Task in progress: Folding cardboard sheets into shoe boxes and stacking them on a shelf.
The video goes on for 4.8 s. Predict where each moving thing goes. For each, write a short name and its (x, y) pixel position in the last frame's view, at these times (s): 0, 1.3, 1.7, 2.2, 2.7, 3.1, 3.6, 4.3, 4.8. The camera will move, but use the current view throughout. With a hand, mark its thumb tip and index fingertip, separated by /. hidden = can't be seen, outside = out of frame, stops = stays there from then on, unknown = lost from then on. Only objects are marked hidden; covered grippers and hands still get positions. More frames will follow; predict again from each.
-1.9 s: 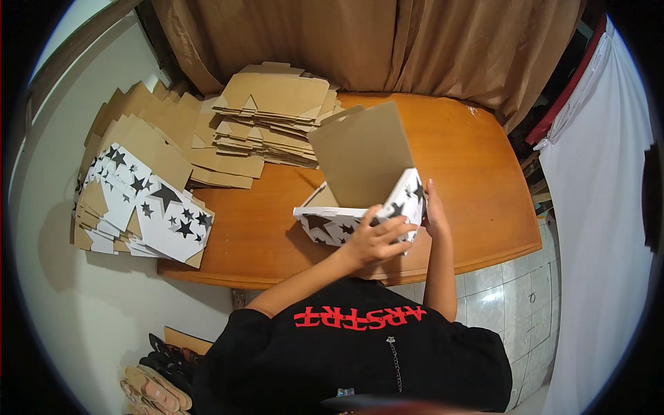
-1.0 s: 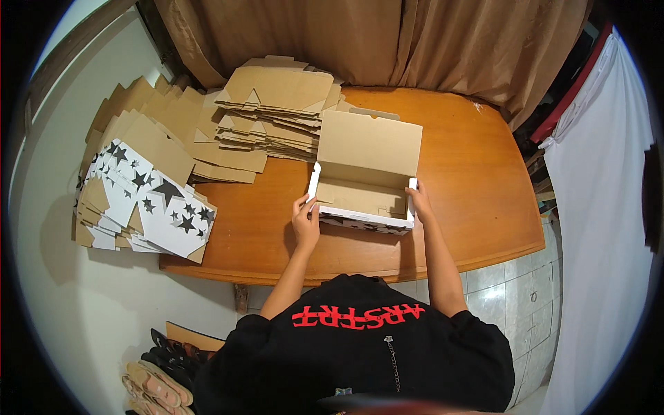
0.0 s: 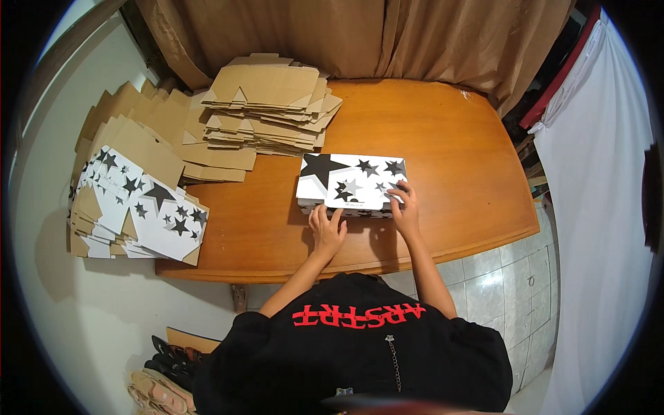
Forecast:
star-patterned shoe box: (353, 183) (354, 182) (353, 181) (354, 182) (355, 181) (352, 177) (352, 201) (347, 232) hidden
left hand: (343, 223)/(340, 210) (332, 204)/(331, 196) (342, 210)/(341, 201) (347, 208)/(344, 201) (347, 206)/(344, 200) (345, 203)/(340, 198) (318, 220)/(312, 217) (378, 289)/(338, 283) unknown
right hand: (390, 201)/(390, 192) (376, 206)/(380, 195) (371, 207)/(377, 195) (356, 206)/(357, 198) (354, 199)/(360, 195) (374, 177)/(386, 161) (387, 209)/(396, 205) (392, 260)/(385, 244) outside

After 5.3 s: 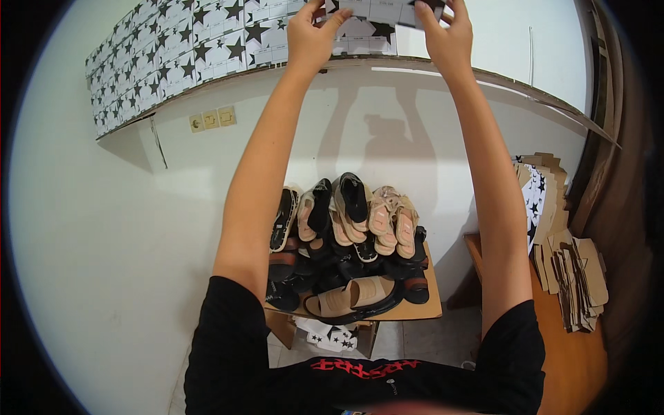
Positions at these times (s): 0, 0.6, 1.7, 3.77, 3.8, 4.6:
star-patterned shoe box: (376, 10) (351, 3) hidden hidden hidden hidden
star-patterned shoe box: (537, 205) (537, 205) (537, 205) (561, 230) (563, 236) (545, 311)
left hand: (343, 18)/(337, 8) (328, 12)/outside (470, 78)/(478, 55) (557, 243)/(557, 244) (558, 249)/(558, 250) (535, 342)/(536, 342)
right hand: (418, 6)/outside outside (469, 84)/(474, 59) (570, 260)/(575, 261) (579, 266)/(581, 267) (550, 337)/(557, 341)

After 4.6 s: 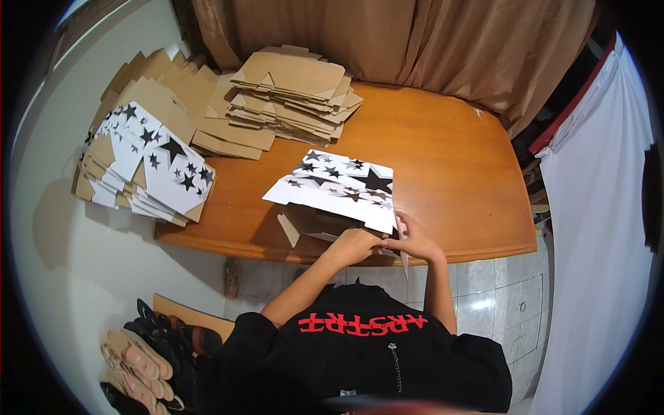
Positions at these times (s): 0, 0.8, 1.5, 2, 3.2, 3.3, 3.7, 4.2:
star-patterned shoe box: (337, 202) (367, 200) stops
left hand: (377, 253)/(378, 247) (330, 215)/(314, 201) (338, 223)/(317, 191) (337, 223)/(315, 192) (338, 227)/(320, 181) (341, 225)/(317, 176) (344, 228)/(329, 177) (359, 228)/(345, 184)
right hand: (389, 237)/(398, 210) (431, 192)/(431, 189) (415, 206)/(423, 195) (411, 202)/(409, 206) (419, 193)/(428, 172) (419, 201)/(420, 180) (401, 213)/(412, 185) (453, 212)/(440, 211)

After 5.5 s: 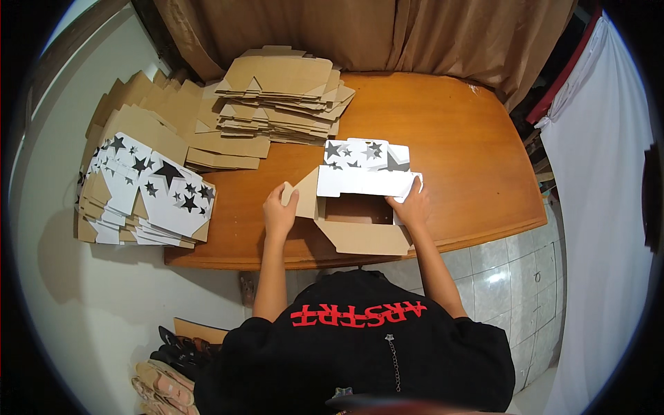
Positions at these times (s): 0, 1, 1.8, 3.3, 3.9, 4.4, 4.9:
star-patterned shoe box: (365, 197) (369, 196) (367, 191) (383, 175) (376, 147) (379, 166) (384, 167)
left hand: (300, 193)/(286, 186) (345, 250)/(345, 213) (353, 202)/(350, 196) (347, 198)/(326, 169) (411, 199)/(422, 178) (413, 203)/(417, 183) (364, 202)/(354, 187)
right hand: (389, 199)/(419, 178) (389, 197)/(420, 178) (392, 195)/(418, 178) (350, 154)/(387, 137) (424, 156)/(426, 149) (431, 161)/(416, 164) (424, 166)/(425, 152)

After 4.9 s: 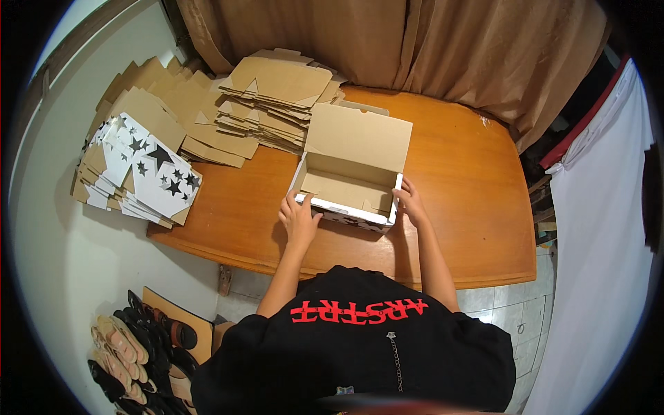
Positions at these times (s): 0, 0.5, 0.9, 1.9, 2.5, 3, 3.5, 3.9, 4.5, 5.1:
left hand: (317, 215)/(309, 199) (305, 214)/(301, 207) (306, 206)/(301, 201) (309, 198)/(301, 189) (310, 197)/(303, 191) (340, 219)/(331, 210) (336, 222)/(334, 213) (327, 212)/(323, 203) stops
right hand: (392, 191)/(401, 177) (385, 198)/(397, 182) (387, 222)/(392, 211) (392, 190)/(401, 168) (393, 161)/(404, 148) (373, 206)/(379, 194) (368, 204)/(374, 193) (368, 205)/(374, 194) (366, 210)/(372, 197) (359, 211)/(365, 200)

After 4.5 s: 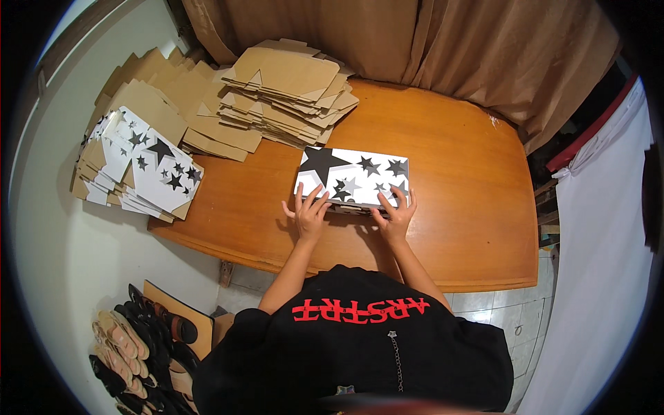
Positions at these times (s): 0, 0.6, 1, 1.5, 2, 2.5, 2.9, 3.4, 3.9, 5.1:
star-patterned shoe box: (352, 181) (350, 182) (351, 182) (351, 182) (350, 185) (349, 185) (343, 206) (288, 267) hidden hidden
left hand: (329, 204)/(329, 196) (333, 206)/(328, 200) (345, 208)/(336, 201) (347, 207)/(341, 202) (346, 207)/(341, 203) (347, 206)/(342, 198) (325, 237)/(318, 230) (274, 342)/(243, 294) unknown
right hand: (374, 211)/(380, 198) (366, 212)/(373, 201) (356, 208)/(360, 202) (355, 205)/(357, 200) (362, 188)/(367, 178) (386, 183)/(399, 165) (378, 227)/(377, 217) (354, 313)/(346, 269) outside unknown

